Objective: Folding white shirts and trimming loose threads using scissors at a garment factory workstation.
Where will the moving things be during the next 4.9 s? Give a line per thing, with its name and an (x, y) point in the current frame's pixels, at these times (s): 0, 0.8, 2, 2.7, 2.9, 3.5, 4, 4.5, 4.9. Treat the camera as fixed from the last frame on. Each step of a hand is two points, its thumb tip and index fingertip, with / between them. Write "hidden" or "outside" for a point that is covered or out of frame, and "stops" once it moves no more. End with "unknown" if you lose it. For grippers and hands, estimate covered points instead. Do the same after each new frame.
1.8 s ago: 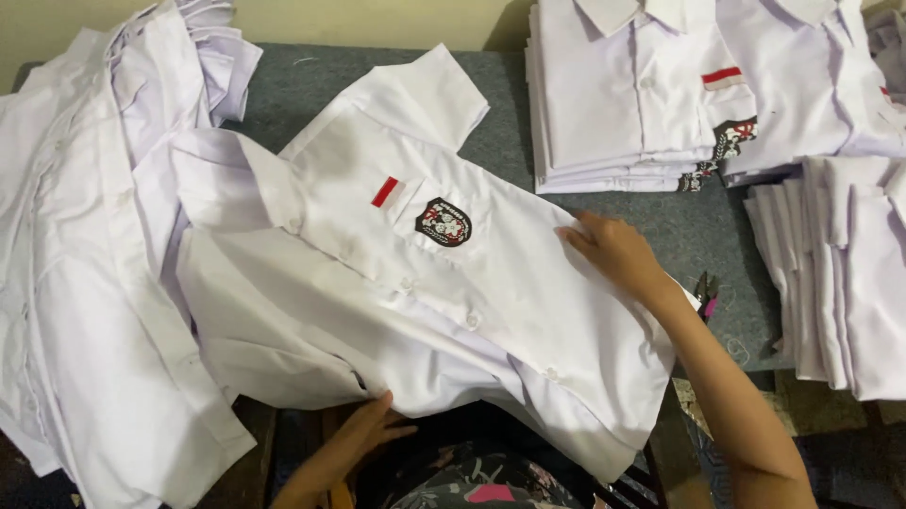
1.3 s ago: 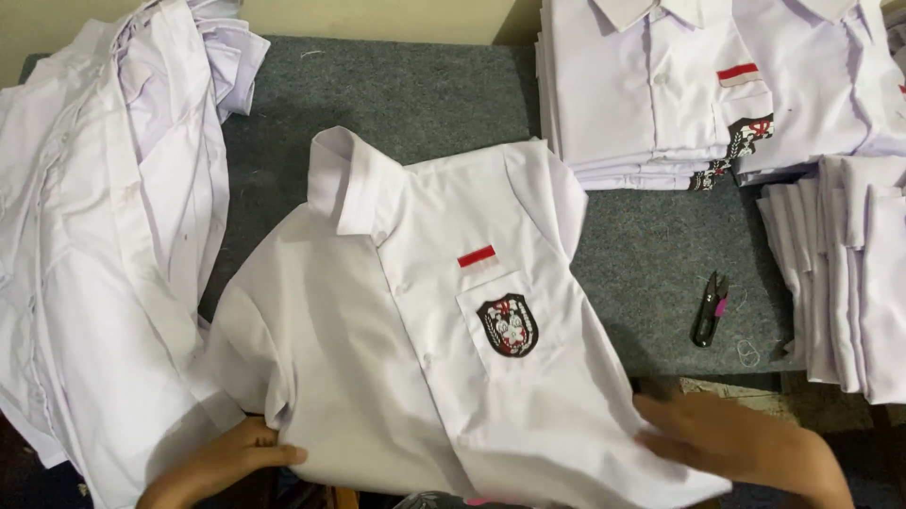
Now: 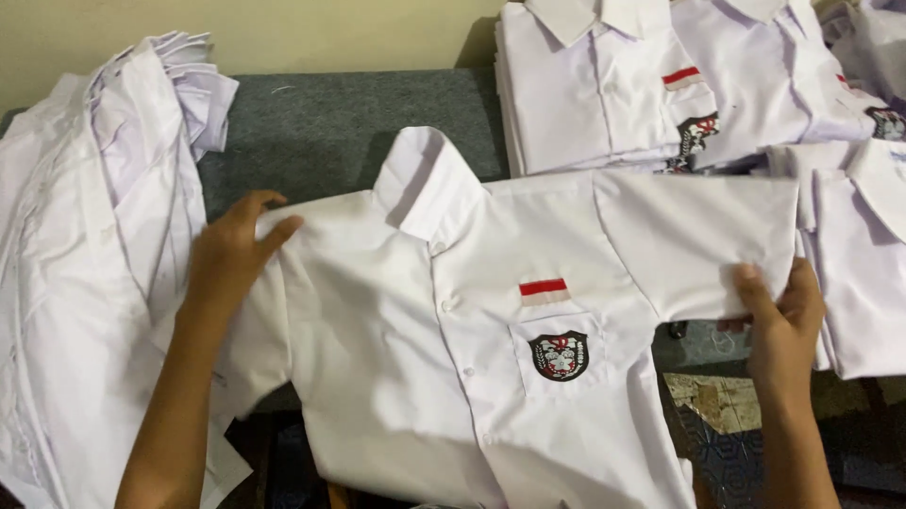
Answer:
white short-sleeved shirt with pocket badge: (467, 368) (475, 363) (454, 389) (455, 387) (458, 387) (467, 377) stops
left hand: (295, 221)/(280, 202) (321, 367)/(314, 414) (308, 445)/(289, 465) (264, 250)/(260, 272) (260, 252)/(247, 265) (227, 253)/(192, 284) (337, 290)/(330, 253) (298, 266)/(298, 233) (265, 266)/(252, 232)
right hand: (743, 268)/(752, 254) (624, 372)/(658, 413) (650, 347)/(661, 384) (626, 246)/(651, 239) (642, 235)/(669, 233) (652, 221)/(676, 222) (574, 262)/(576, 230) (612, 256)/(612, 225) (636, 249)/(662, 225)

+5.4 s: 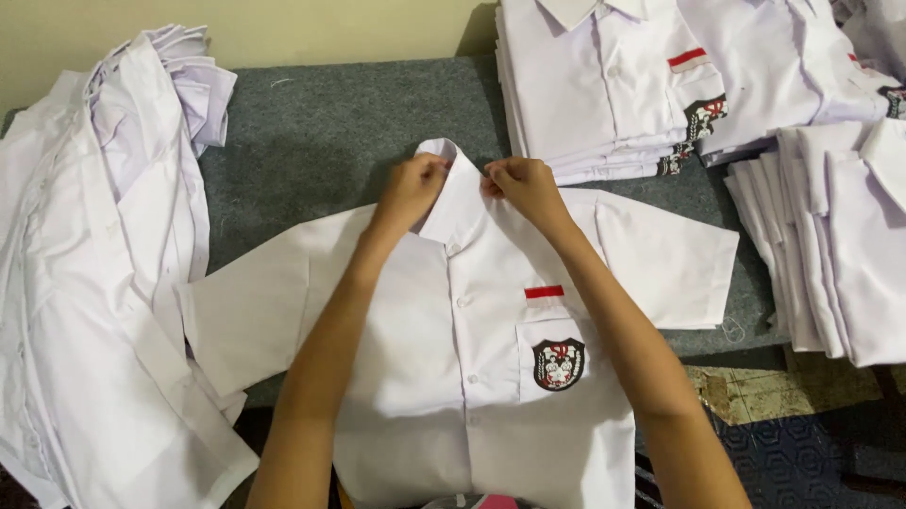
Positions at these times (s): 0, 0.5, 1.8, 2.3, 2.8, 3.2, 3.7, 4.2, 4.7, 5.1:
white short-sleeved shirt with pocket badge: (470, 372) (470, 368) (467, 352) (465, 346) (466, 352) (466, 355) (466, 353) stops
left hand: (447, 169)/(448, 163) (477, 194)/(468, 177) (437, 163)/(433, 170) (409, 167)/(420, 167) (415, 162)/(415, 166) (449, 181)/(443, 181) (492, 229)/(463, 228) (450, 166)/(407, 149) (417, 195)/(440, 146) (435, 186)/(434, 162)
right hand: (488, 173)/(481, 172) (487, 170)/(486, 185) (493, 193)/(480, 196) (474, 205)/(462, 195) (499, 195)/(490, 202) (508, 170)/(496, 179) (505, 174)/(494, 183) (500, 181)/(497, 165) (503, 177)/(494, 164) (471, 210)/(468, 180)

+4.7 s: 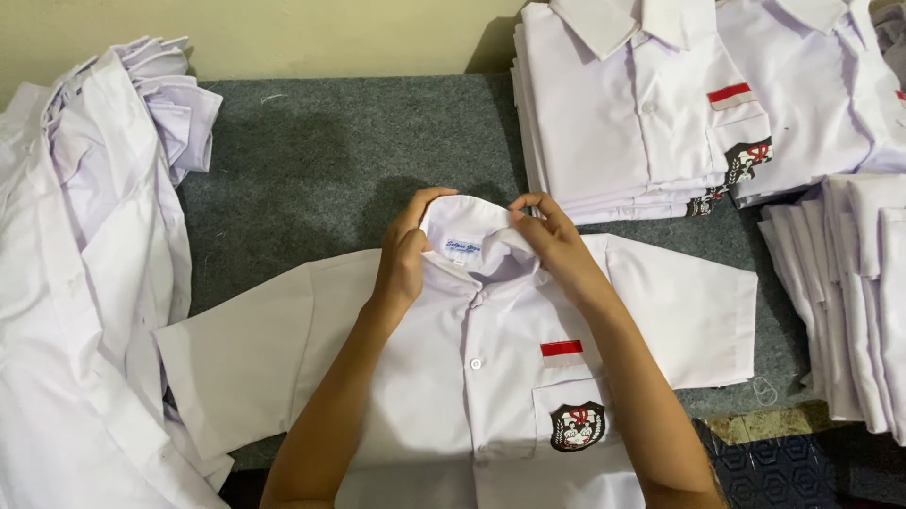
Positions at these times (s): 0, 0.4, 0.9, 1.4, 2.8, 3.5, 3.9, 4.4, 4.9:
left hand: (428, 248)/(453, 190) (447, 234)/(445, 205) (417, 231)/(425, 195) (448, 237)/(468, 224) (409, 236)/(430, 215) (425, 236)/(437, 242) (436, 250)/(461, 237) (429, 234)/(434, 235) (432, 217)/(431, 237)
right hand: (522, 225)/(512, 208) (487, 263)/(485, 230) (514, 243)/(496, 227) (486, 270)/(473, 244) (504, 236)/(497, 237) (529, 230)/(506, 231) (512, 240)/(491, 222) (490, 245)/(489, 247) (448, 306)/(462, 269)

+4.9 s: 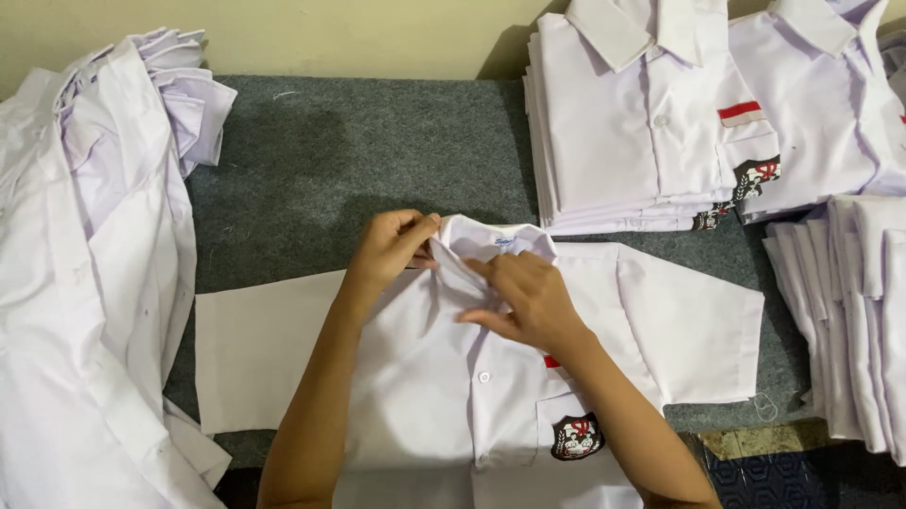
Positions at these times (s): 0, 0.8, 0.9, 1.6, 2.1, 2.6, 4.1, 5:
left hand: (440, 220)/(438, 240) (475, 257)/(443, 236) (461, 269)/(441, 239) (451, 239)/(443, 210) (450, 228)/(447, 218) (450, 251)/(451, 229) (443, 262)/(467, 234) (460, 295)/(465, 265)
right hand: (456, 311)/(471, 273) (486, 243)/(499, 243) (484, 249)/(492, 225) (509, 236)/(501, 228) (489, 246)/(486, 230) (498, 246)/(492, 243) (495, 256)/(487, 251) (491, 249)/(492, 243)

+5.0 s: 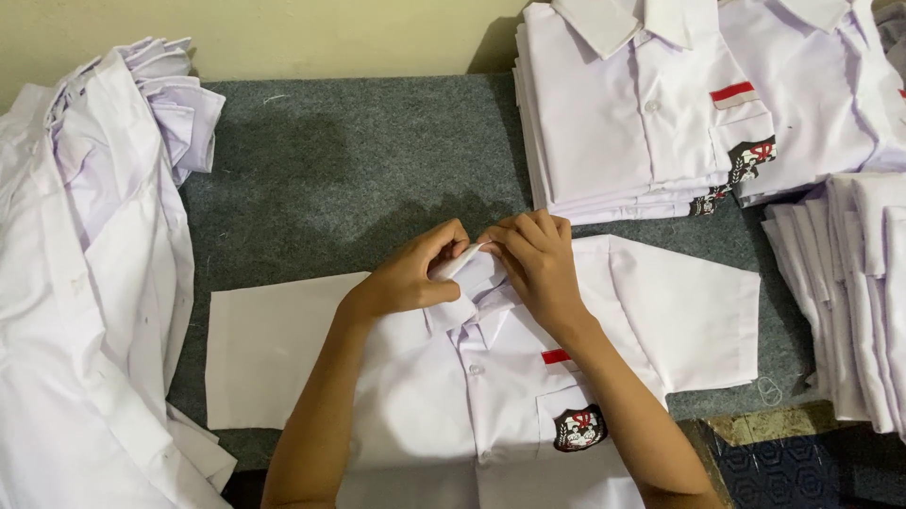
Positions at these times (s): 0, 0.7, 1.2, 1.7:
left hand: (454, 290)/(458, 260) (447, 239)/(434, 251) (415, 287)/(430, 269) (394, 253)/(392, 249)
right hand: (483, 242)/(483, 237) (448, 299)/(461, 298) (534, 270)/(523, 251) (548, 240)/(548, 237)

